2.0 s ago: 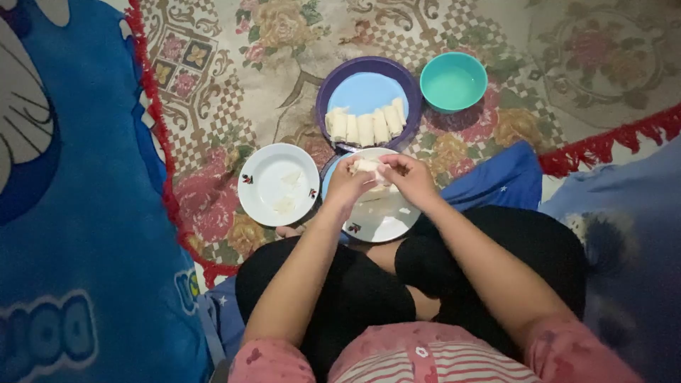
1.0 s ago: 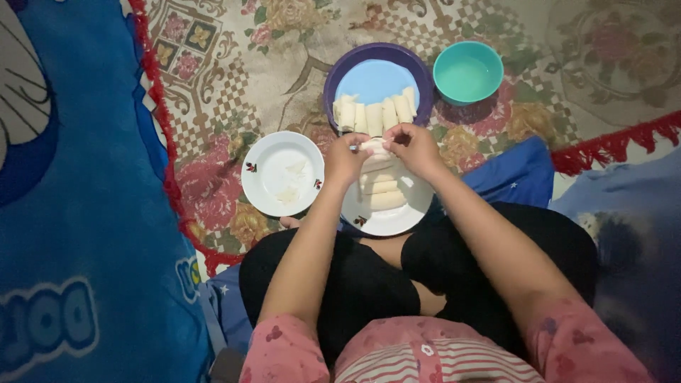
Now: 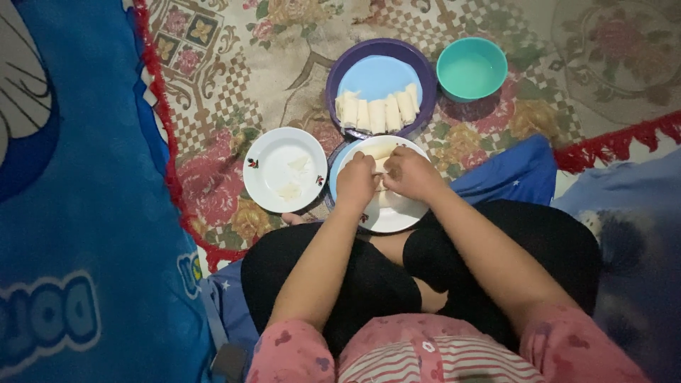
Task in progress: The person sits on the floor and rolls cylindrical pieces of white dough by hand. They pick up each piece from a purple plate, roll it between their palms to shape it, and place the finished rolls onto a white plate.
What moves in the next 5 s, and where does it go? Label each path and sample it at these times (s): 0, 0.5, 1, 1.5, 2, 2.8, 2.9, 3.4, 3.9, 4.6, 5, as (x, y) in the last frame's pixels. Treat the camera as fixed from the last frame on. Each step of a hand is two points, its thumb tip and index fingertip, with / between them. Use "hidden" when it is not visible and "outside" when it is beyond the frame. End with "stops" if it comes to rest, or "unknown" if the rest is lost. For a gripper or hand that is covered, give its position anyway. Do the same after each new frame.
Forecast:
white dough roll: (363, 114) (363, 114) (364, 110) (365, 106) (385, 158) (390, 170) (390, 170) (386, 172) (380, 185) (384, 186) (384, 178)
left hand: (375, 177)/(370, 170) (365, 127)/(362, 124) (378, 109)/(371, 102) (369, 104)/(360, 95) (380, 157)/(371, 152) (389, 169)/(382, 168) (389, 169)/(383, 169) (386, 168)/(377, 169) (374, 176)/(360, 168) (379, 194)/(370, 182) (374, 183)/(364, 177)
right hand: (382, 176)/(388, 171) (397, 151)/(398, 150) (381, 169)/(379, 168) (379, 166)/(378, 165) (400, 156)/(398, 138) (399, 166)/(399, 158) (399, 166)/(398, 157) (396, 167)/(394, 159) (388, 176)/(382, 171) (392, 194)/(389, 179) (391, 186)/(394, 174)

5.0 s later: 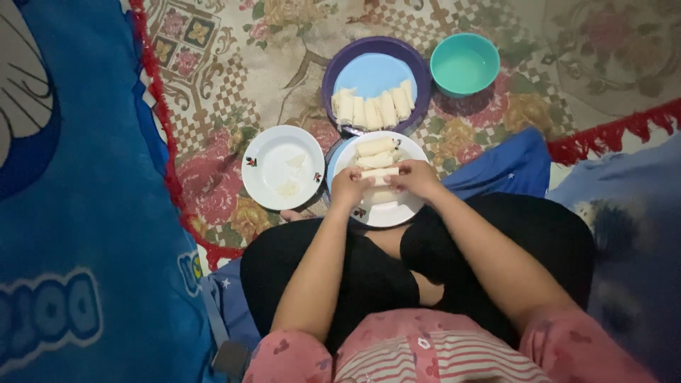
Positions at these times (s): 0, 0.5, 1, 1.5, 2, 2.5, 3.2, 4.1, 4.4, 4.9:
white dough roll: (373, 113) (373, 113) (373, 113) (373, 113) (377, 107) (379, 101) (383, 154) (386, 196) (382, 194) (382, 191)
left hand: (370, 179)/(360, 173) (371, 177)/(361, 175) (371, 177)/(358, 174) (375, 138)/(368, 133) (396, 107)/(381, 100) (385, 101)/(371, 95) (375, 146)/(367, 149) (377, 196)/(374, 194) (370, 201)/(368, 201) (367, 197)/(367, 197)
right hand: (386, 180)/(389, 169) (386, 176)/(394, 164) (384, 175)/(395, 166) (395, 139)/(402, 132) (391, 122)/(395, 123) (389, 121)/(396, 115) (391, 157)/(393, 144) (396, 203)/(390, 195) stops

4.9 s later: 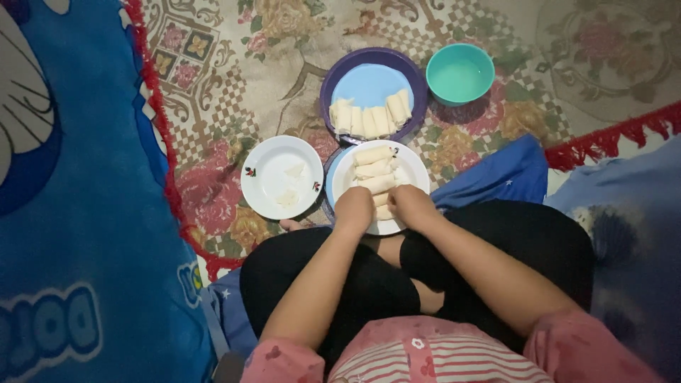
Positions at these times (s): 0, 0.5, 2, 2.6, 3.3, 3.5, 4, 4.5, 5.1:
white dough roll: (381, 120) (381, 120) (391, 106) (385, 170) (380, 202) stops
left hand: (366, 204)/(366, 205) (378, 147)/(373, 150) (385, 101)/(374, 93) (380, 166)/(373, 158) (371, 202)/(368, 194) (370, 204)/(369, 196) (371, 205)/(369, 200) (367, 204)/(367, 200) (369, 204)/(364, 204)
right hand: (391, 209)/(390, 202) (410, 132)/(411, 131) (394, 108)/(395, 98) (391, 168)/(390, 161) (383, 203)/(383, 192) (385, 205)/(384, 195) stops

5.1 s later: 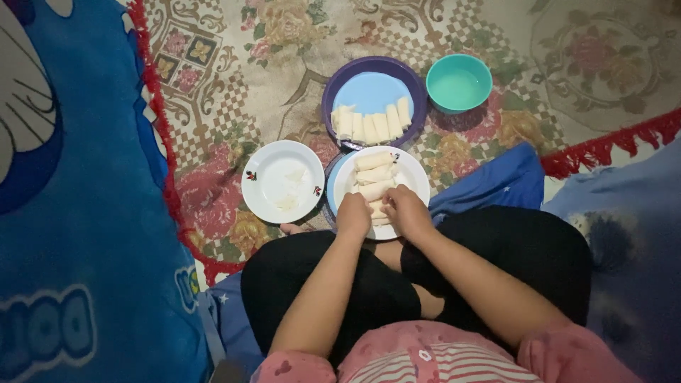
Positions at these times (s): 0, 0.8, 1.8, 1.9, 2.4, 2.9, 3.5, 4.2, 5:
white dough roll: (346, 122) (346, 122) (346, 122) (354, 120) (350, 124) (358, 135) (383, 174) (375, 167) (374, 171)
left hand: (369, 207)/(364, 207) (349, 135)/(343, 134) (353, 129)/(341, 118) (351, 131)/(341, 120) (345, 138)/(344, 129) (352, 148)/(341, 134) (381, 179)/(376, 173) (373, 174)/(372, 161) (370, 162)/(368, 166)
right hand: (385, 209)/(385, 203) (372, 191)/(368, 185) (366, 113)/(366, 110) (355, 109)/(354, 103) (351, 122)/(354, 114) (367, 131)/(373, 123) (385, 174)/(392, 147) (389, 161)/(384, 150) (386, 178)/(382, 165)

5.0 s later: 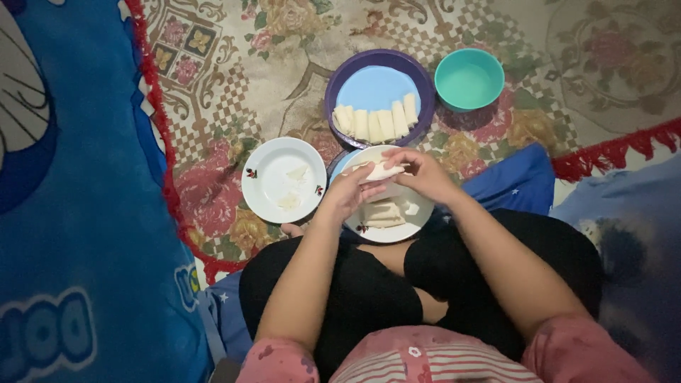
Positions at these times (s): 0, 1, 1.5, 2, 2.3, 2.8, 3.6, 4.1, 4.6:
white dough roll: (379, 171) (383, 174) (383, 176) (382, 180) (386, 193) (385, 197) stops
left hand: (375, 162)/(373, 165) (384, 178)/(380, 163) (375, 171)/(374, 164) (379, 185)/(373, 177) (378, 196)/(374, 188) (374, 197)/(364, 194) (357, 148)/(358, 152) (363, 131)/(355, 128) (366, 136)/(355, 126)
right hand: (391, 179)/(387, 164) (395, 169)/(397, 140) (383, 186)/(381, 165) (386, 185)/(383, 171) (392, 197)/(392, 186) (393, 200)/(397, 190) (389, 146)/(390, 141) (355, 118)/(362, 111) (362, 121)/(364, 111)

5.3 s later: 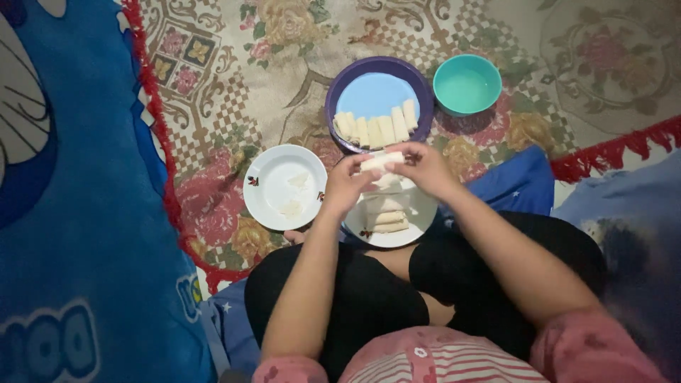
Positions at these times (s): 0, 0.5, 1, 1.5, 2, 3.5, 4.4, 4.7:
white dough roll: (382, 162) (386, 178) (385, 188) stops
white dough roll: (345, 127) (345, 127) (345, 127) (345, 127) (345, 127) (362, 139) (384, 176) (384, 164)
left hand: (379, 172)/(368, 157) (381, 177)/(373, 171) (376, 189)/(371, 180) (374, 189)/(369, 184) (325, 132)/(329, 133) (381, 144)/(372, 148) (386, 182)/(372, 159) (383, 164)/(373, 151)
right hand: (384, 170)/(387, 149) (391, 181)/(392, 166) (391, 188)/(390, 178) (393, 186)/(394, 178) (378, 133)/(374, 131) (384, 168)/(377, 131) (397, 179)/(394, 163) (394, 166)/(395, 152)

